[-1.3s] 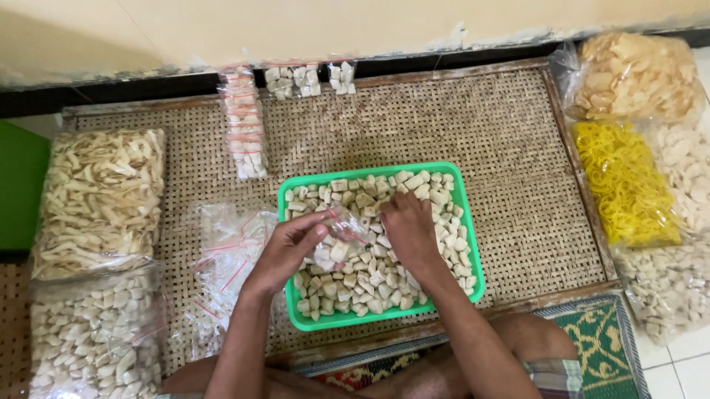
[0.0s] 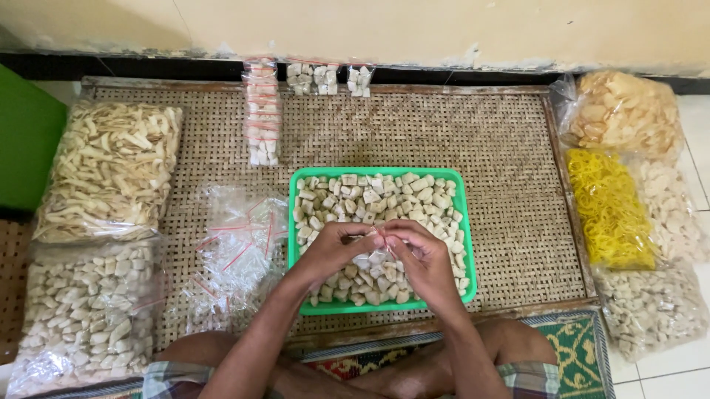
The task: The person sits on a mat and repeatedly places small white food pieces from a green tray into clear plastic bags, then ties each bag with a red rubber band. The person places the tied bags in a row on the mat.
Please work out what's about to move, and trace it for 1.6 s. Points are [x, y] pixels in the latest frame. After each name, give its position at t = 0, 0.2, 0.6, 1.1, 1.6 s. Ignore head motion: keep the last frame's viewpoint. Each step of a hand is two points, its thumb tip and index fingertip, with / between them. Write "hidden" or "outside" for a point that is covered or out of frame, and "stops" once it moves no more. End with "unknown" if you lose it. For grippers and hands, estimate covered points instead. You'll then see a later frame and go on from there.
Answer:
left hand: [385, 237]/[386, 228] [384, 236]/[386, 228] [389, 235]/[393, 225] [373, 271]/[382, 235] [378, 253]/[390, 238]
right hand: [388, 237]/[377, 232] [389, 252]/[375, 236] [395, 255]/[391, 235] [397, 263]/[391, 253] [392, 256]/[382, 245]

